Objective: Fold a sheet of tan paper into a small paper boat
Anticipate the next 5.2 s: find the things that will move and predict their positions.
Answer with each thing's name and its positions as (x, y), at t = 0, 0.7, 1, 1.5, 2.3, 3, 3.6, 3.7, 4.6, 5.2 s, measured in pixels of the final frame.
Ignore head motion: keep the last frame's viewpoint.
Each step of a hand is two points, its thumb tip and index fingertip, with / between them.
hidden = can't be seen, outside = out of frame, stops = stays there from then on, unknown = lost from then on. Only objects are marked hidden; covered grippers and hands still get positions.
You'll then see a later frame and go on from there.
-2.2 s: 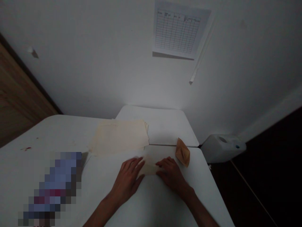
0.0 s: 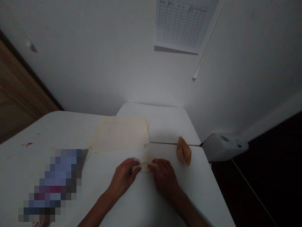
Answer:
left hand: (140, 167)/(140, 165) (141, 167)/(140, 165) (140, 167)/(141, 165) (140, 167)/(141, 165) (140, 168)/(140, 165) (140, 167)/(140, 164) (138, 167)/(139, 161) (137, 167)/(139, 161) (138, 179)/(145, 175) (126, 180)/(133, 172)
right hand: (155, 172)/(148, 166) (152, 181)/(146, 172) (158, 181)/(151, 173) (165, 180)/(158, 172) (165, 178)/(162, 173) (150, 179)/(146, 174) (153, 177)/(149, 175) (153, 178)/(148, 175) (152, 179)/(145, 173) (152, 179)/(145, 174)

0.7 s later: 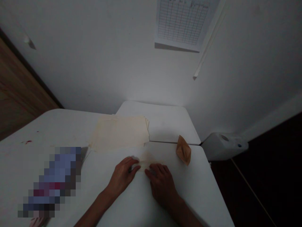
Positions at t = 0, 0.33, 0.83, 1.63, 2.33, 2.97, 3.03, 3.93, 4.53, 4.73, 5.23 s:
left hand: (140, 166)/(139, 163) (139, 166)/(140, 163) (139, 166)/(140, 164) (139, 166)/(140, 163) (139, 166)/(140, 163) (137, 166)/(138, 160) (136, 166)/(138, 160) (137, 177)/(144, 174) (125, 178)/(132, 170) (122, 179)/(127, 171) (120, 179)/(124, 171)
right hand: (151, 180)/(145, 171) (157, 179)/(151, 171) (164, 179)/(158, 171) (164, 177)/(161, 172) (149, 178)/(145, 173) (152, 176)/(148, 174) (152, 177)/(147, 174) (151, 178)/(144, 172) stops

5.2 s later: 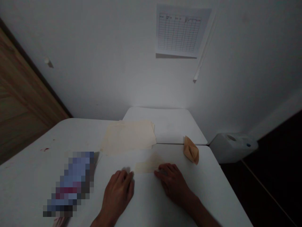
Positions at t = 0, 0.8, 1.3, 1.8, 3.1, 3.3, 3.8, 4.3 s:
folded triangular tan paper: (152, 165) (154, 162) (154, 164) (156, 164) (155, 169) (157, 175) stops
left hand: (132, 180)/(135, 172) (139, 184)/(150, 172) (140, 183)/(143, 171) (145, 170)/(144, 167) (144, 171)/(148, 170) (143, 177)/(150, 176) (147, 184)/(152, 179) (145, 188)/(152, 178)
right hand: (162, 179)/(155, 173) (154, 185)/(148, 169) (166, 183)/(167, 166) (167, 183)/(167, 166) (168, 169)/(166, 170) (172, 173)/(166, 173) (161, 182)/(156, 178) (163, 182)/(158, 174)

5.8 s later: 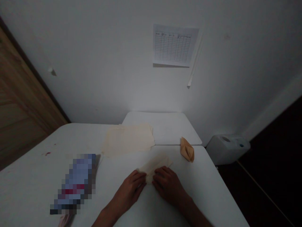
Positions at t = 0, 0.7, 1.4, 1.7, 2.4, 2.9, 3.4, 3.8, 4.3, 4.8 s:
left hand: (144, 183)/(149, 182) (144, 178)/(146, 179) (138, 191)/(147, 184) (135, 191)/(143, 184) (135, 190)/(141, 183) (134, 189)/(140, 183) (134, 189)/(140, 182) (134, 187)/(141, 179) (156, 181)/(157, 179) (154, 180)/(156, 182)
right hand: (154, 182)/(155, 182) (153, 186)/(149, 186) (153, 185)/(146, 185) (153, 186)/(146, 185) (152, 187)/(144, 184) (156, 188)/(147, 184) (162, 186)/(154, 183) (167, 180)/(160, 175) (168, 174)/(165, 161) (169, 168)/(166, 159)

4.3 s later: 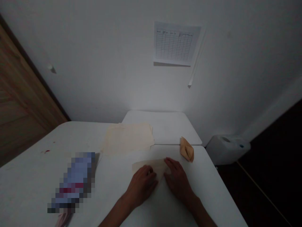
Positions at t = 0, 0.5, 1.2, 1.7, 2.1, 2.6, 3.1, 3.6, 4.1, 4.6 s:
folded triangular tan paper: (157, 170) (156, 170) (151, 166) (147, 167) stops
left hand: (155, 180)/(156, 178) (153, 179)/(155, 181) (164, 180)/(164, 180) (163, 172)/(162, 176) (162, 171)/(161, 175) (160, 170)/(163, 170) (157, 180)/(164, 178) (158, 181)/(166, 178) (157, 182)/(164, 180) (155, 183)/(164, 178)
right hand: (167, 173)/(164, 160) (169, 167)/(166, 158) (168, 169)/(166, 153) (173, 168)/(170, 158) (171, 176)/(166, 173) (171, 177)/(165, 172) (172, 177)/(165, 172) (171, 178)/(162, 174) (172, 175)/(167, 169) (170, 179)/(162, 174)

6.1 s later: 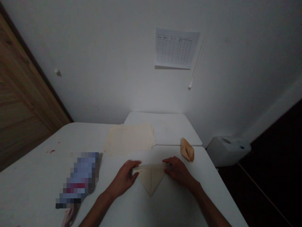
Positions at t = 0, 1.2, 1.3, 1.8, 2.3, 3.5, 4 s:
left hand: (138, 172)/(141, 163) (147, 186)/(147, 173) (147, 186)/(150, 174) (148, 187)/(154, 177) (147, 187)/(153, 175) (143, 175)/(143, 170) (142, 170)/(141, 173)
right hand: (167, 170)/(163, 162) (169, 175)/(164, 172) (169, 175)/(164, 172) (165, 177)/(165, 179) (157, 180)/(150, 175) (162, 175)/(162, 168) (165, 170)/(166, 170)

